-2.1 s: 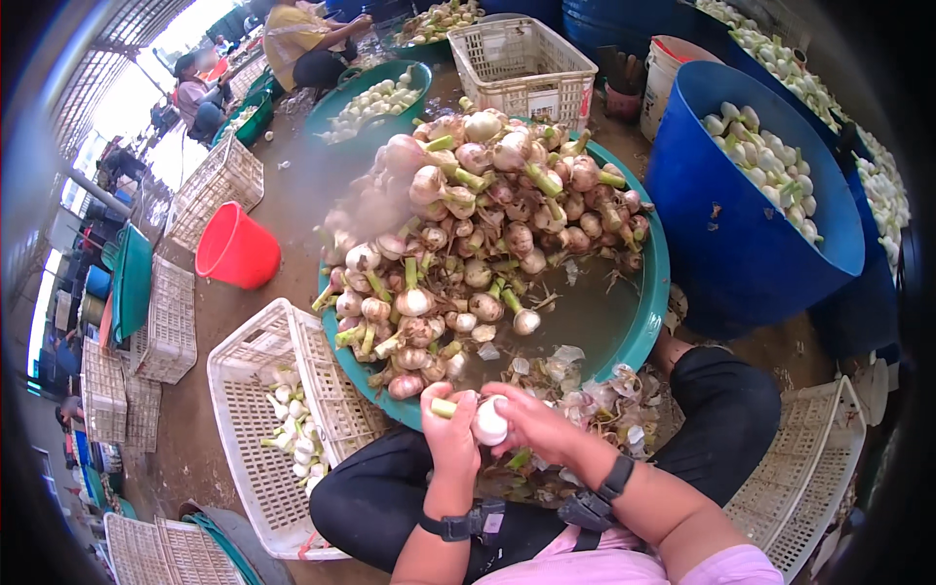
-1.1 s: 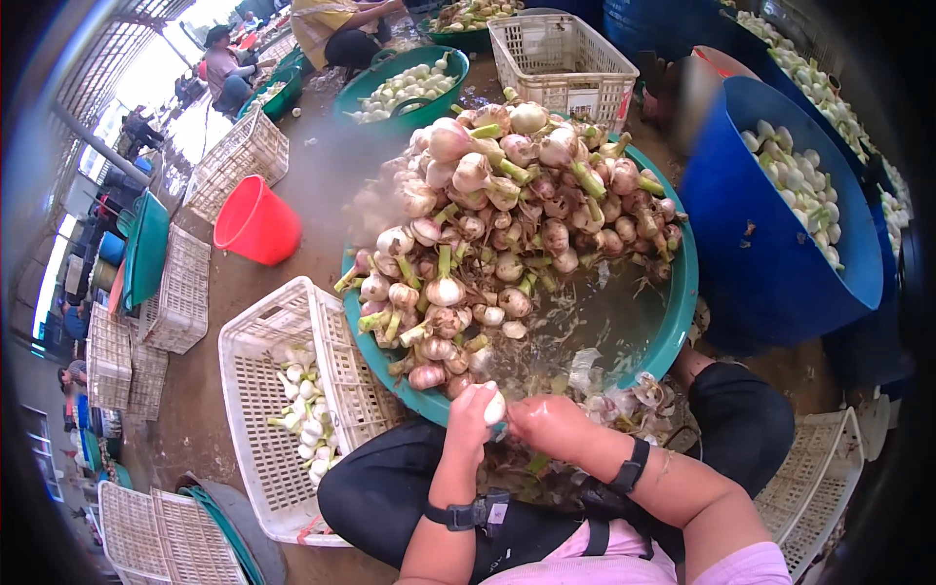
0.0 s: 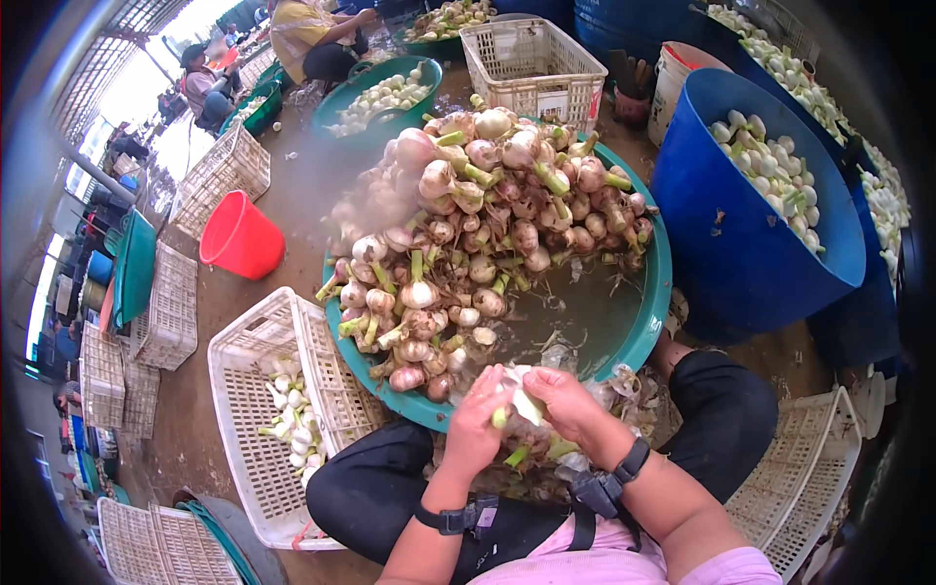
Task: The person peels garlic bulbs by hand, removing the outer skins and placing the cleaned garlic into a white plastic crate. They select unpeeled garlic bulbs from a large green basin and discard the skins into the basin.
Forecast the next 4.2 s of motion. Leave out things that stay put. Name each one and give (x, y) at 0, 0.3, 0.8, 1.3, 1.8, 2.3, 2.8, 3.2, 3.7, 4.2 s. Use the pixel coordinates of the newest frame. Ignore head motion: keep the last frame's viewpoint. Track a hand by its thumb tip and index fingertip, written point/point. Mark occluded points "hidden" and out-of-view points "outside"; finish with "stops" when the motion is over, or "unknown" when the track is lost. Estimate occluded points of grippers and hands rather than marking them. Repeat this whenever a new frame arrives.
garlic bulb: (512, 395) (442, 392) (459, 392) (442, 391) (777, 137) hidden hidden hidden hidden hidden
garlic bulb: hidden hidden hidden hidden hidden (475, 384) (492, 401) (496, 390) (495, 392) (507, 410)
left hand: (503, 407)/(501, 376) (415, 384)/(433, 378) (439, 378)/(446, 376) (414, 378)/(427, 383) (412, 381)/(440, 376) (485, 374)/(475, 362) (482, 373)/(496, 375) (490, 378)/(499, 373) (489, 383)/(500, 374) (522, 419)/(513, 378)
right hand: (524, 378)/(514, 387) (594, 381)/(571, 381) (505, 416)/(508, 409) (514, 467)/(518, 455) (583, 250)/(555, 224) (494, 406)/(495, 384) (508, 409)/(515, 408) (514, 393)/(519, 395) (513, 389)/(517, 396) (524, 389)/(527, 395)

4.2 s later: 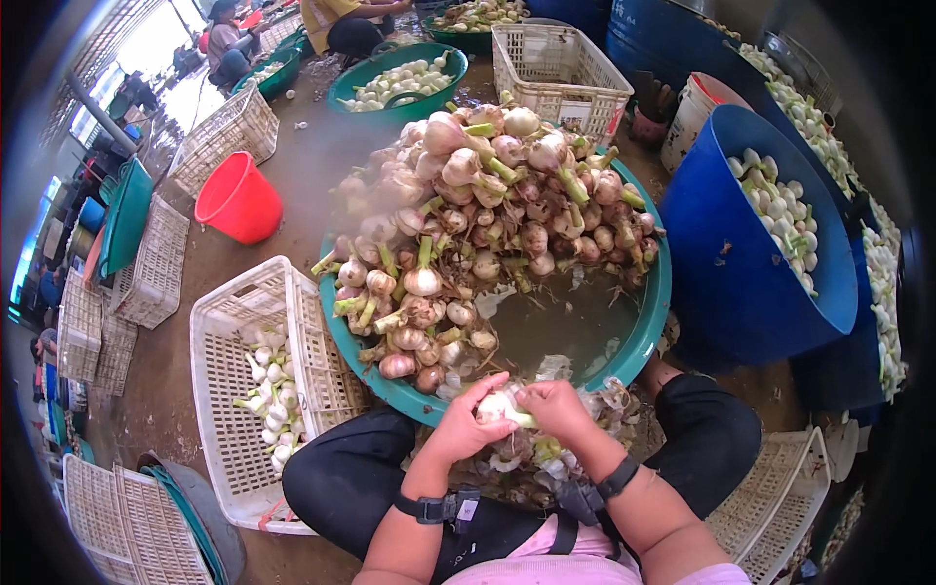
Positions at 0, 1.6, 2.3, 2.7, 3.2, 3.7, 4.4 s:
garlic bulb: (497, 409) (492, 427) (521, 456) (501, 447) (478, 423) (425, 429) hidden
left hand: (513, 421)/(506, 379) (493, 410)/(491, 402) (508, 448)/(493, 432) (479, 461)/(480, 445) (471, 452)/(478, 429) (392, 435)/(406, 436) (410, 361)/(396, 340)
right hand: (517, 391)/(518, 397) (520, 422)/(511, 415) (530, 432)/(533, 429) (548, 427)/(552, 433) (498, 431)/(510, 430) (485, 442)/(501, 435) (448, 313)/(452, 313)

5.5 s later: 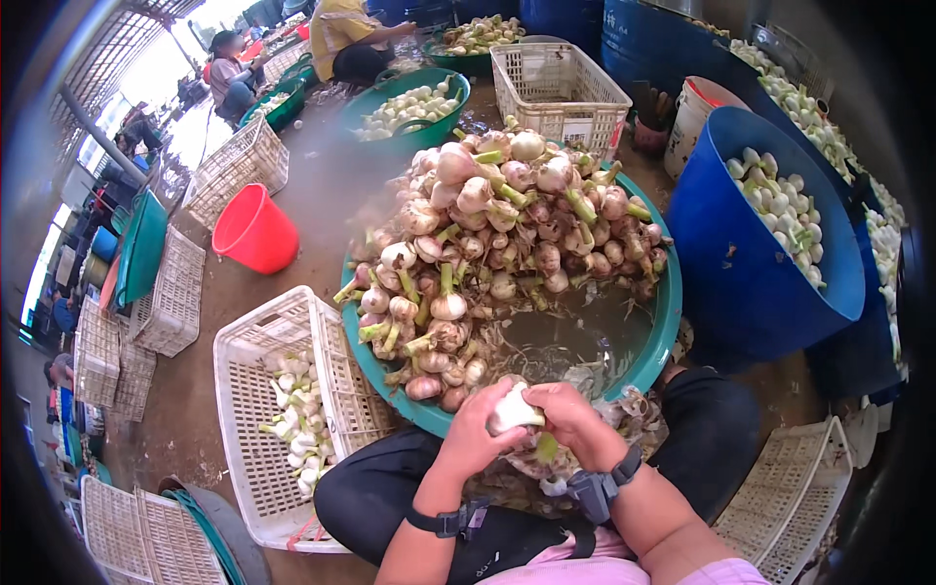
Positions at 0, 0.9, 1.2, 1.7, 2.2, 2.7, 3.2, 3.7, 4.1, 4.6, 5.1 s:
garlic bulb: (512, 411) (494, 410) (435, 405) hidden hidden hidden hidden hidden hidden hidden hidden
garlic bulb: (449, 306) (449, 306) (449, 306) (448, 310) (467, 407) (507, 415) (436, 412) (434, 409) (778, 150) hidden hidden
garlic bulb: hidden hidden hidden hidden hidden hidden (550, 334) (550, 334) (550, 334) (486, 396) (497, 415)
left hand: (520, 422)/(506, 379) (489, 414)/(481, 407) (407, 387)/(424, 386) (362, 399)/(381, 390) (476, 393)/(477, 386) (504, 431)/(509, 401) (402, 388)/(422, 384) (398, 388)/(432, 396) (434, 385)/(453, 385) (471, 377)/(490, 383) (498, 405)/(507, 383)
right hand: (525, 386)/(516, 392) (514, 416)/(511, 410) (515, 460)/(521, 449) (432, 350)/(426, 341) (493, 412)/(505, 411) (519, 398)/(513, 403) (525, 473)/(528, 461) (496, 452)/(492, 422) (592, 286)/(576, 268) (506, 400)/(513, 403) (515, 411)/(511, 419)

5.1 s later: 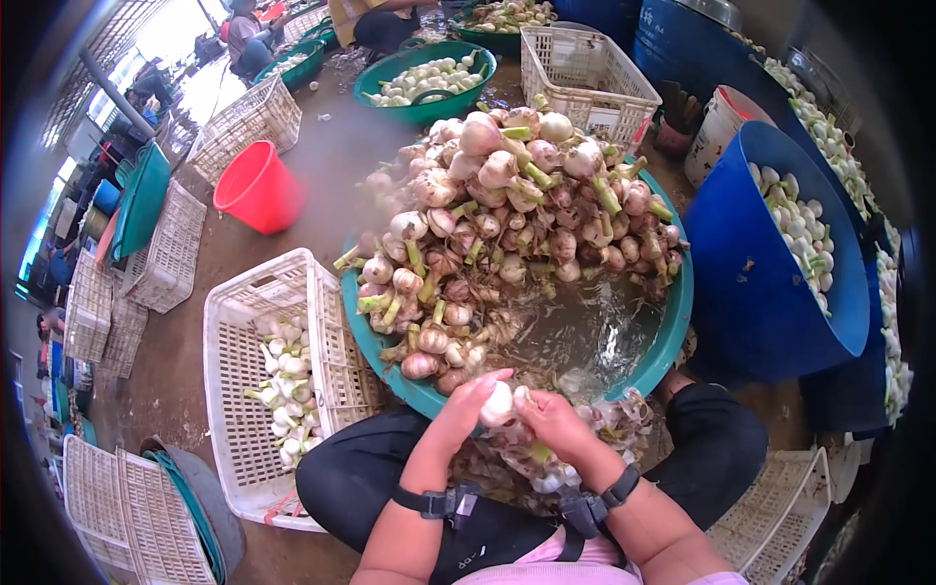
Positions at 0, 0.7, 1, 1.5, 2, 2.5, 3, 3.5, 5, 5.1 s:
garlic bulb: (497, 402) (443, 380) (473, 399) (832, 219) hidden hidden hidden hidden hidden hidden
pinkish garlic bulb: hidden hidden hidden hidden (513, 386) (508, 398) (505, 403) (499, 404) (517, 410) (519, 414)
left hand: (500, 392)/(511, 370) (428, 369)/(443, 365) (433, 367)/(457, 372) (466, 360)/(473, 362) (500, 368)/(503, 356) (526, 393)/(513, 369) (521, 389)/(513, 371) (483, 367)/(514, 376) (527, 417)/(529, 392) (531, 427)/(530, 394)
right hand: (516, 400)/(511, 408) (666, 381)/(648, 379) (537, 389)/(524, 376) (514, 333)/(495, 309) (524, 394)/(522, 358) (535, 399)/(539, 406) (537, 397)/(542, 403) (549, 414)/(555, 402) (544, 404)/(545, 409) (548, 396)/(546, 402)

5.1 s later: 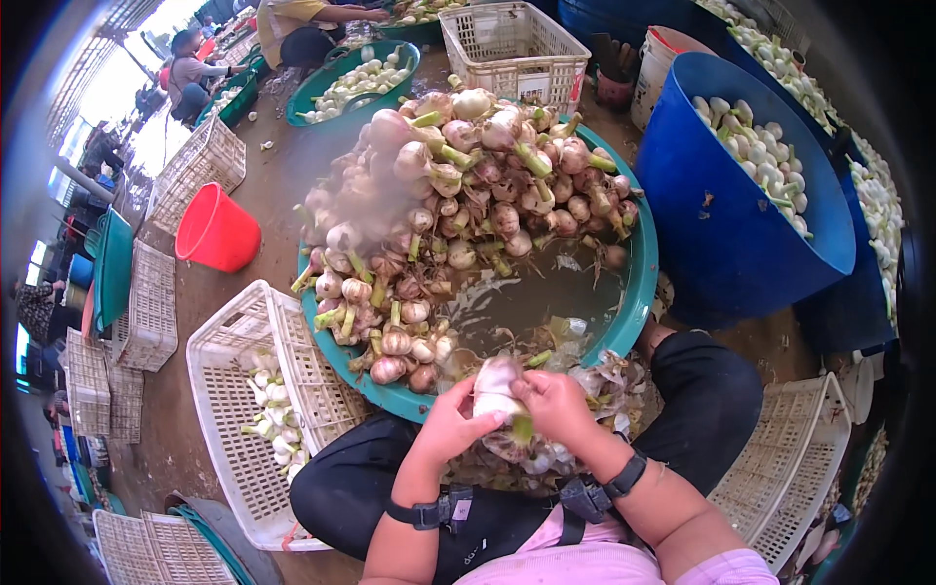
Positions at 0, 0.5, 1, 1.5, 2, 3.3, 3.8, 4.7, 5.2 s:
pinkish garlic bulb: (496, 399) (490, 384) (246, 461) (303, 452) stops
garlic bulb: hidden hidden hidden (444, 374) (470, 387) (424, 393) (244, 437) hidden hidden
garlic bulb: hidden hidden hidden (458, 344) (458, 344) (458, 344) (507, 331) (471, 393) (451, 373)
left hand: (502, 412)/(497, 378) (482, 398)/(486, 383) (293, 409)/(291, 401) (435, 361)/(433, 359) (464, 371)/(474, 364) (396, 381)/(400, 381) (331, 387)/(333, 384) (473, 380)/(477, 361) (436, 372)/(443, 367)
right hand: (514, 377)/(515, 383) (529, 354)/(515, 364) (492, 355)/(479, 332) (460, 381)/(469, 380) (484, 388)/(473, 400) (444, 394)/(451, 397) (513, 324)/(531, 317) (496, 382)/(490, 390) (514, 399)/(503, 397)

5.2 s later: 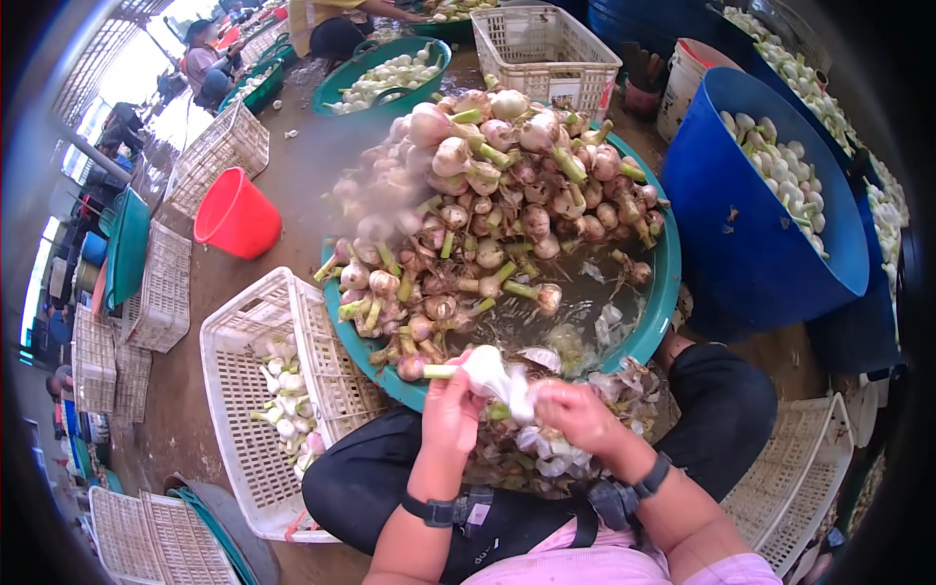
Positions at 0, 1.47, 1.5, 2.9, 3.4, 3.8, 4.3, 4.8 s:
garlic bulb: (484, 370) (787, 228) (820, 196) hidden hidden hidden hidden hidden
garlic bulb: (548, 297) (548, 297) (548, 297) (512, 378) (544, 371) (545, 368) (492, 359) (519, 390)
left hand: (462, 369)/(469, 365) (454, 367)/(442, 342) (457, 364)/(448, 343) (518, 368)/(518, 341) (528, 390)/(534, 377) (536, 392)/(547, 373) (485, 367)/(470, 356) (500, 377)/(495, 377)
right hand: (540, 400)/(529, 398) (672, 256)/(640, 243) (657, 236)/(628, 225) (535, 377)/(529, 383) (554, 361)/(549, 369) (555, 365)/(546, 366) (583, 418)/(581, 411) (546, 410)/(545, 402)

